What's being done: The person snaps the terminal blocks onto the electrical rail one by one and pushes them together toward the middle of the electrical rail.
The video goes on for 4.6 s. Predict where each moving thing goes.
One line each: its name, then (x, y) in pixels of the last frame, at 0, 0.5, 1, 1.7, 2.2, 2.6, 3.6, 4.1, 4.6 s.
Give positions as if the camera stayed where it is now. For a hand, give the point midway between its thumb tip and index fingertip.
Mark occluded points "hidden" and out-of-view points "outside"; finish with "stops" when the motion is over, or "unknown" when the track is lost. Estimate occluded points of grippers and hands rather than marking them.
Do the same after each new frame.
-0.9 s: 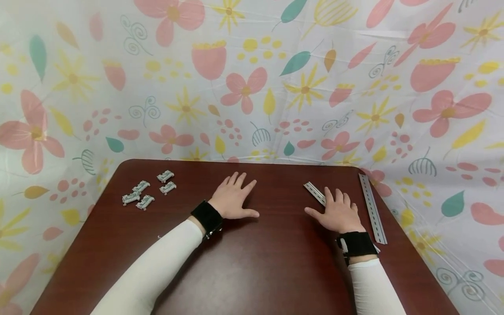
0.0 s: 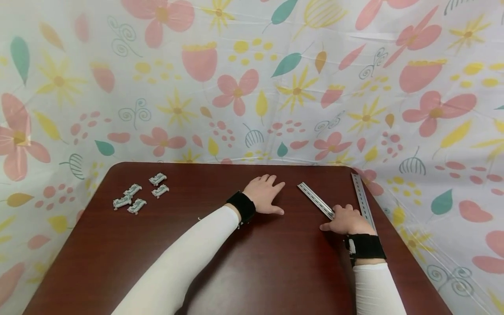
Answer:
slotted metal rail: (334, 217) (334, 218) (325, 218) (305, 213) (287, 205) (267, 198) (232, 197) (227, 202) (227, 205)
left hand: (292, 198) (300, 199) (301, 203) (294, 201) (274, 197) (252, 192) (214, 198) (209, 205) (209, 208)
right hand: (337, 218) (341, 223) (333, 222) (316, 218) (308, 214) (292, 206) (258, 203) (254, 205) (254, 207)

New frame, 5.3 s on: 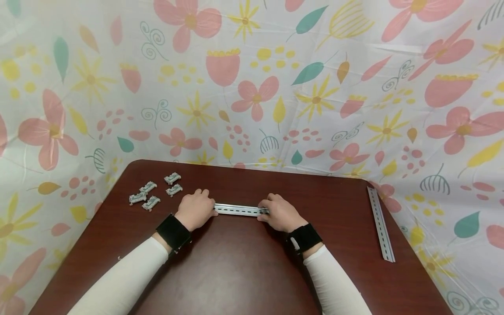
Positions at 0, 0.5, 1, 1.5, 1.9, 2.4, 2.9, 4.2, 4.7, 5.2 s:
gray terminal block: (147, 188) (147, 188) (147, 188) (147, 188) (148, 187) (150, 186) (150, 186) (159, 178) (178, 177) (200, 184)
left hand: (221, 213) (221, 214) (220, 214) (199, 190) (166, 184) (159, 188) (157, 189) (165, 184) (184, 181) (207, 186)

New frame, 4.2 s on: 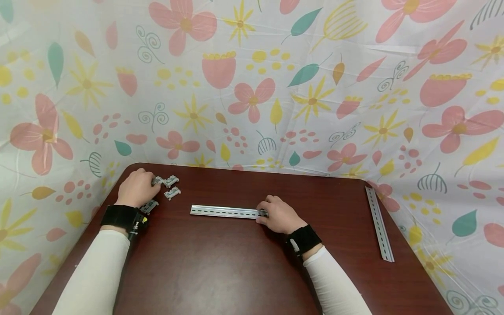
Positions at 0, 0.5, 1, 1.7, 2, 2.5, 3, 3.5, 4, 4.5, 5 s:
gray terminal block: (157, 181) (176, 180) (198, 186) (225, 205) (233, 210) (235, 213) (236, 213) (238, 215) (242, 203) (239, 206) (236, 202)
left hand: (162, 187) (182, 183) (204, 188) (232, 205) (237, 209) (240, 213) (242, 214) (244, 215) (242, 208) (239, 207) (238, 204)
right hand: (265, 217) (264, 217) (264, 217) (252, 212) (248, 212) (247, 216) (248, 216) (249, 218) (255, 207) stops

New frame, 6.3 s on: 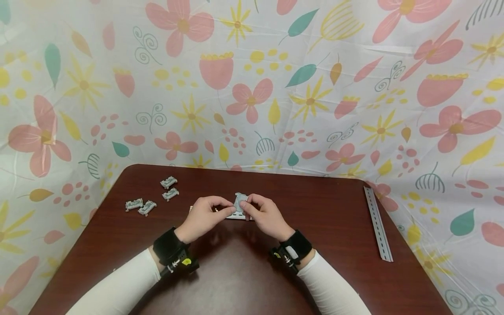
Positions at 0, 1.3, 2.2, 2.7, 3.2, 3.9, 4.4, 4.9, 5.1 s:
left hand: (243, 209) (223, 216) stops
right hand: (250, 208) (251, 208) (236, 207) (237, 209) (235, 214) (235, 216) stops

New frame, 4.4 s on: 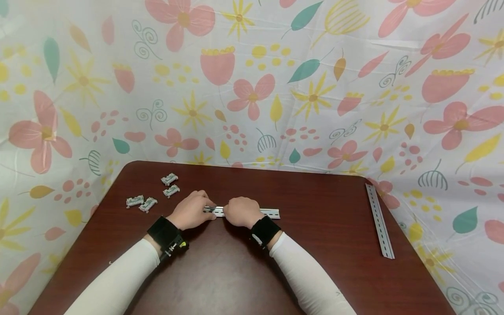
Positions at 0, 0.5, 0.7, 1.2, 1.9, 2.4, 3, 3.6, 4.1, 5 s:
gray terminal block: (135, 201) (135, 201) (135, 201) (135, 201) (135, 201) (135, 201) (135, 201) (136, 201) (137, 200) (149, 189)
left hand: (224, 214) (223, 213) (223, 213) (224, 214) (208, 198) (177, 189) (153, 196) (142, 202) (142, 200) (155, 191)

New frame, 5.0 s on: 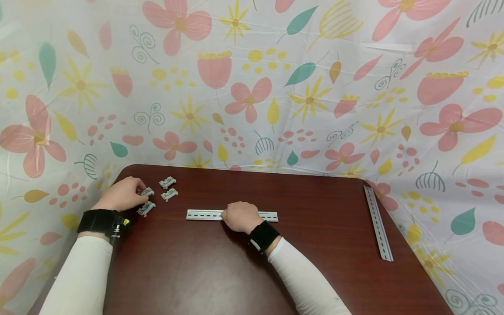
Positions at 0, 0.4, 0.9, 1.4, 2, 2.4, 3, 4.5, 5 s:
gray terminal block: (146, 192) (161, 189) (178, 188) (194, 192) (210, 198) (212, 201) (219, 195) (219, 186) (222, 186)
left hand: (153, 194) (168, 191) (184, 189) (202, 193) (218, 200) (221, 204) (223, 200) (220, 191) (223, 191)
right hand: (236, 219) (237, 218) (236, 217) (235, 204) (227, 200) (226, 203) (232, 198) (235, 190) (231, 192)

